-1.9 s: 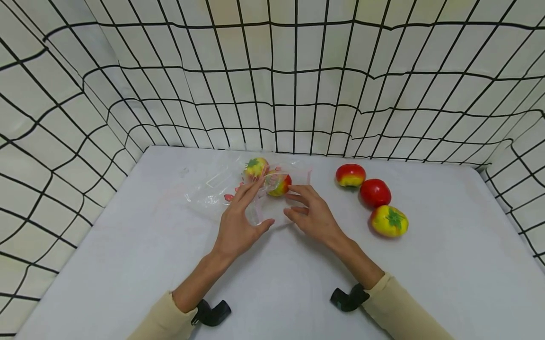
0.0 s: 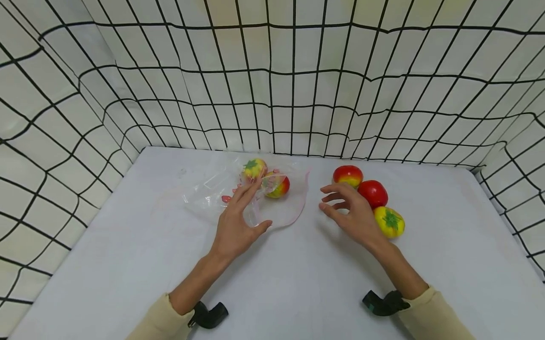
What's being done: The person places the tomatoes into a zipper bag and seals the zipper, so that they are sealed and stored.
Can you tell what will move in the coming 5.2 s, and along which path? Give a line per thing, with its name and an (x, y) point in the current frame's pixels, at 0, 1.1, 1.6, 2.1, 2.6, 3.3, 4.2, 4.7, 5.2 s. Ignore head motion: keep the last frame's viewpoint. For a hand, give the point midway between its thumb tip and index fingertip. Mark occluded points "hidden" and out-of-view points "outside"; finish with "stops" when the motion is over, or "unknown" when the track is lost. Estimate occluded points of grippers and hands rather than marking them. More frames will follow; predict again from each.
yellow tomato with green stem: (389, 223) (389, 223) (389, 223) (389, 223) (389, 223) (385, 221) (381, 222) (374, 223) (367, 222)
right hand: (310, 199) (340, 197) (349, 197) (357, 200) (367, 205) (376, 212) (369, 222) (363, 222) (358, 223)

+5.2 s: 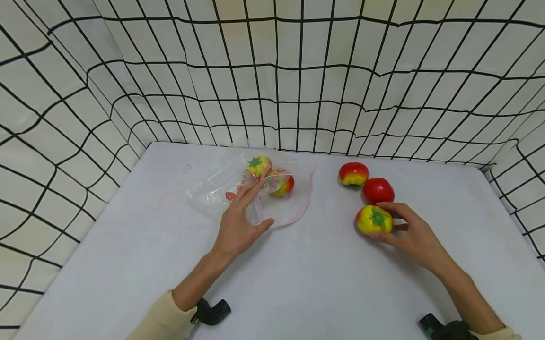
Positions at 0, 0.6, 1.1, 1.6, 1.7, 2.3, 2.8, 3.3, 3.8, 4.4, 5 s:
yellow tomato with green stem: (374, 220) (363, 219) (355, 217) (342, 215) (340, 215) (328, 212) (320, 207) (313, 202) (303, 203) (292, 208) (283, 205)
right hand: (364, 221) (353, 219) (347, 217) (334, 216) (332, 217) (321, 214) (314, 209) (308, 205) (297, 204) (289, 207) (282, 206)

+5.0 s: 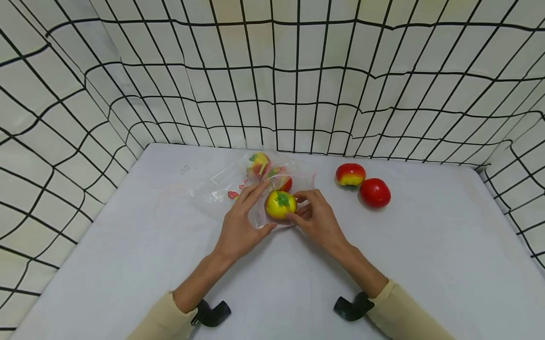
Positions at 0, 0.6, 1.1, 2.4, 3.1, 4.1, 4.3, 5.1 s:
yellow tomato with green stem: (280, 205) (278, 204) (275, 203) (269, 200) stops
right hand: (280, 207) (277, 206) (274, 206) (268, 200) (275, 202) (310, 197) (317, 194) (338, 187)

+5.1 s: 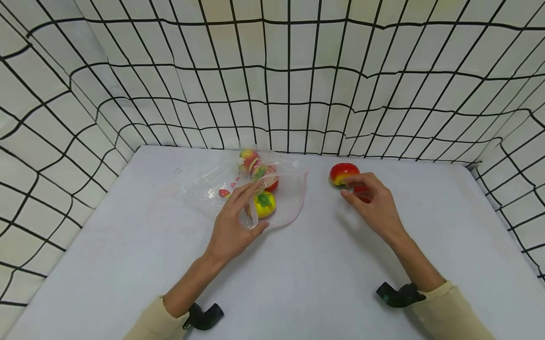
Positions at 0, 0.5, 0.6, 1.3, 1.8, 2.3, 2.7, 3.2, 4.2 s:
red tomato: (366, 192) (366, 192) (366, 192) (366, 192) (368, 191) (370, 190) (372, 188) (368, 184) (340, 193)
right hand: (332, 187) (345, 182) (348, 183) (357, 182) (356, 188) (359, 188) (362, 186) (358, 183) (333, 194)

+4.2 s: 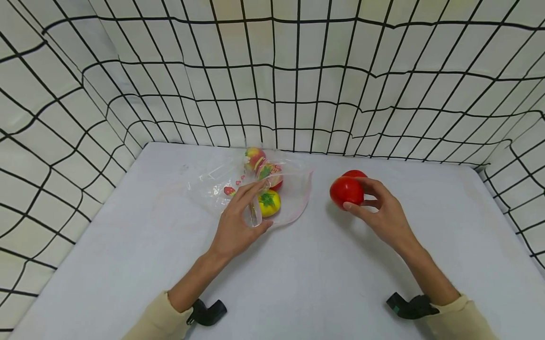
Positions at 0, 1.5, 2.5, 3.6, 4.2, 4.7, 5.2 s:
yellow tomato with green stem: (268, 203) (268, 203) (268, 203) (260, 203) (254, 205) (251, 206) (234, 195)
red tomato: (347, 193) (306, 206) (293, 208) (286, 206) (280, 204) (277, 202) (270, 200)
right hand: (339, 193) (300, 209) (288, 210) (281, 207) (276, 206) (273, 204) (267, 204)

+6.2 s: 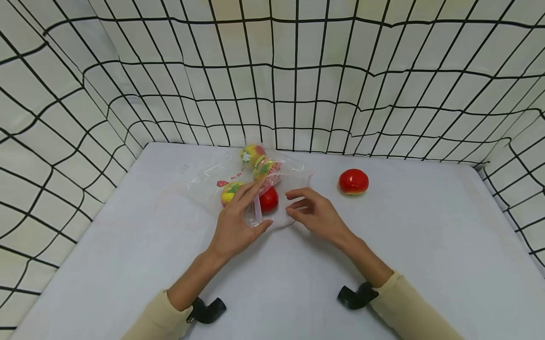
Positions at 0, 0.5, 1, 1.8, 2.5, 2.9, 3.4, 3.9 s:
right hand: (277, 204) (292, 200) (311, 192) (330, 178) (339, 177) (343, 177) stops

